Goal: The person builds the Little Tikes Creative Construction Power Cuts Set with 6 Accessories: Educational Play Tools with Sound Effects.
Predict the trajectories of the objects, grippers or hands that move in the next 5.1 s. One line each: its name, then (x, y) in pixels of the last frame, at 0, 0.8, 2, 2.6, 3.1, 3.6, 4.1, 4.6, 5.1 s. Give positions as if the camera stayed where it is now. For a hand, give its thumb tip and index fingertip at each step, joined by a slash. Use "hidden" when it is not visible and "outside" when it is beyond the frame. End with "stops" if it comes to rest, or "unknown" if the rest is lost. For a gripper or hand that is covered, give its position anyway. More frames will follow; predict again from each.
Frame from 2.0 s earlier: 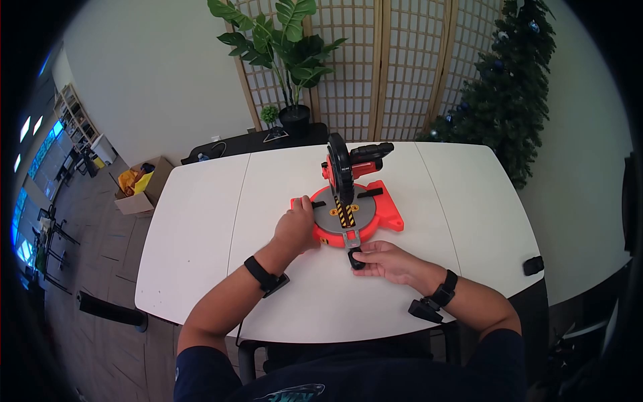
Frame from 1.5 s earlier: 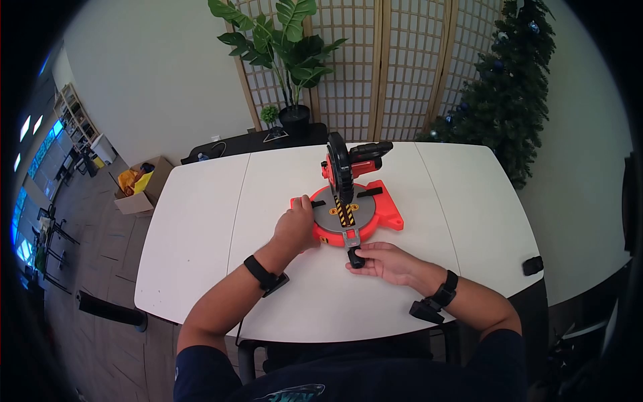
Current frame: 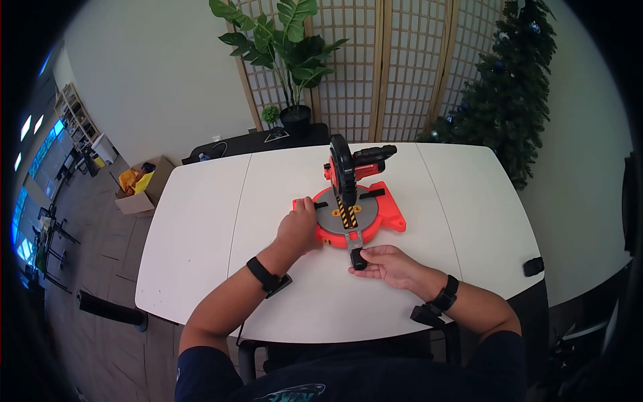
red and black toy miter saw: (349, 205) (349, 207) (348, 207) (346, 209) (347, 214) (349, 219) stops
left hand: (318, 243)/(306, 202) (315, 242)/(306, 202) (311, 242)/(306, 199) (312, 243)/(305, 195) (312, 243)/(306, 194) (310, 245)/(307, 196) (308, 248)/(303, 197) (309, 249)/(299, 196) (265, 237)/(254, 204)
right hand: (361, 248)/(356, 254) (361, 247)/(356, 251) (383, 228)/(376, 184) (383, 227)/(376, 183) (384, 232)/(382, 190) (386, 237)/(376, 192) (386, 242)/(380, 194) (388, 241)/(381, 193) (432, 222)/(432, 197)

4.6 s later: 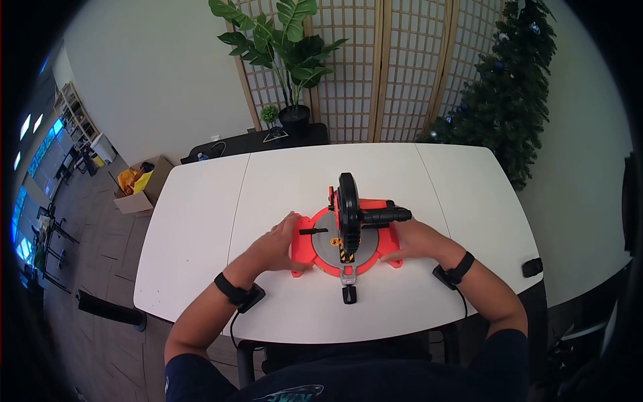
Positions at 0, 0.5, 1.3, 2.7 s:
small black remote: (532, 267) (532, 267) hidden (523, 243)
left hand: (308, 267)/(298, 214) (266, 258)/(254, 225) (199, 279)/(186, 262) (173, 276)/(179, 280)
right hand: (384, 261)/(379, 212) (427, 243)/(429, 217) (513, 253)/(515, 243) (519, 252)/(528, 229)

